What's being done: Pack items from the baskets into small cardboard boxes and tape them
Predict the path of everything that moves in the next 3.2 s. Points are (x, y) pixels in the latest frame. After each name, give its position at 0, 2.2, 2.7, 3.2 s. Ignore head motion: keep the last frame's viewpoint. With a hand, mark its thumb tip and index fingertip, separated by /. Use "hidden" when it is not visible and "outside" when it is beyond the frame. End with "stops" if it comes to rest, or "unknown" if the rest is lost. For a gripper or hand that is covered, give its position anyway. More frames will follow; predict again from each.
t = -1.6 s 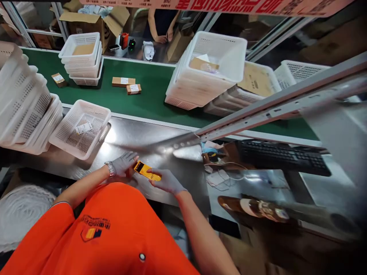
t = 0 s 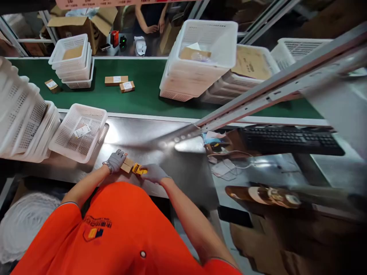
yellow tape dispenser: (139, 170) (168, 158) stops
small cardboard box: (126, 165) (135, 149) (138, 151) (142, 153)
white shipping label: (83, 131) (84, 131) (99, 131) (156, 175)
left hand: (120, 166)/(127, 155) (92, 136)/(90, 134) (98, 132)/(102, 132) (147, 166)/(145, 168)
right hand: (144, 178)/(140, 171) (130, 157)/(140, 150) (139, 156)/(139, 156) (155, 178)/(149, 179)

